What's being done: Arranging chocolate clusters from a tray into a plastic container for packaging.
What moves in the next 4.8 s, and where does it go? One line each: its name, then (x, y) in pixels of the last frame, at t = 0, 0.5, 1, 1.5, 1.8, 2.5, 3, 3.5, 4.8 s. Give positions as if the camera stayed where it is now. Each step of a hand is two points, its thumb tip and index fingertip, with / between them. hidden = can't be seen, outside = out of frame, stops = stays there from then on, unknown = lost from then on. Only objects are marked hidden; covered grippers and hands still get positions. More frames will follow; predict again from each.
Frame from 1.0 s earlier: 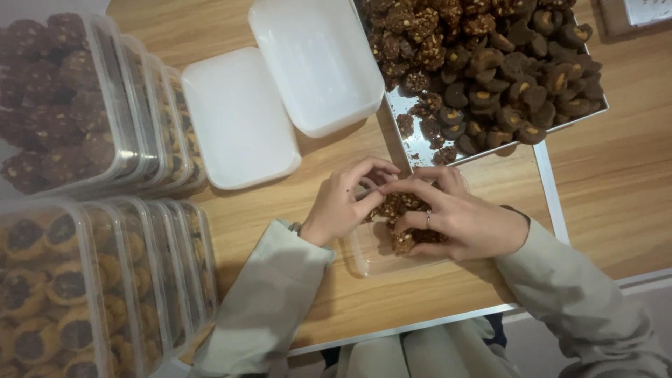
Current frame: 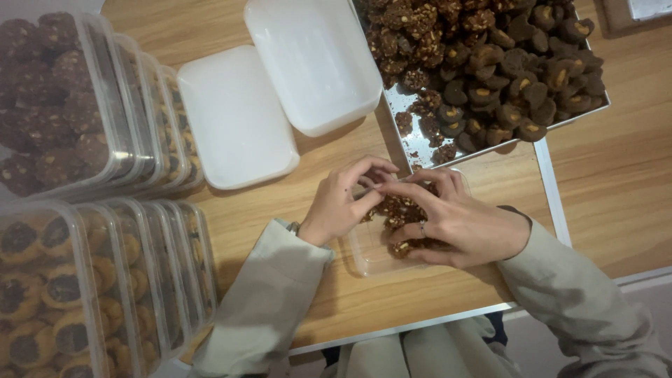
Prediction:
right hand: (411, 254)/(396, 241) (412, 246)/(396, 243) (411, 248)/(396, 243) (409, 254)/(393, 245) (410, 250)/(397, 246) (439, 113)/(444, 103) (429, 26)/(436, 7) (412, 29)/(415, 16) (463, 133)/(459, 135)

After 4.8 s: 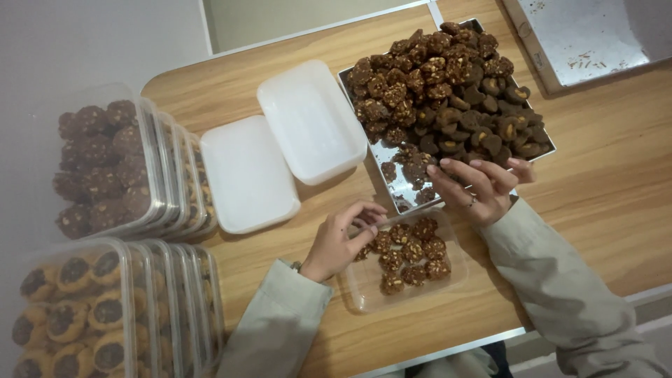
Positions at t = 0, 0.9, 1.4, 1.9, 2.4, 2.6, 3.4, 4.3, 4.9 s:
nutty chocolate cluster: (418, 168) (425, 170) (431, 182) (409, 218) (400, 221) (395, 222) (389, 229) (369, 260) (363, 262)
left hand: (379, 229)/(387, 211) (381, 228)/(387, 209) (380, 228)/(388, 211) (377, 219)/(385, 205) (394, 242)/(390, 204) (393, 243)/(388, 208) (393, 244)/(384, 216) (348, 196)/(372, 204) (347, 197)/(371, 205)
right hand: (433, 174)/(430, 175) (438, 169)/(438, 162) (442, 181)/(441, 178) (415, 212)/(414, 208) (408, 221)/(408, 214) (407, 224)/(405, 220) (397, 247)/(390, 214) (376, 271)/(373, 248) (376, 271)/(367, 250)

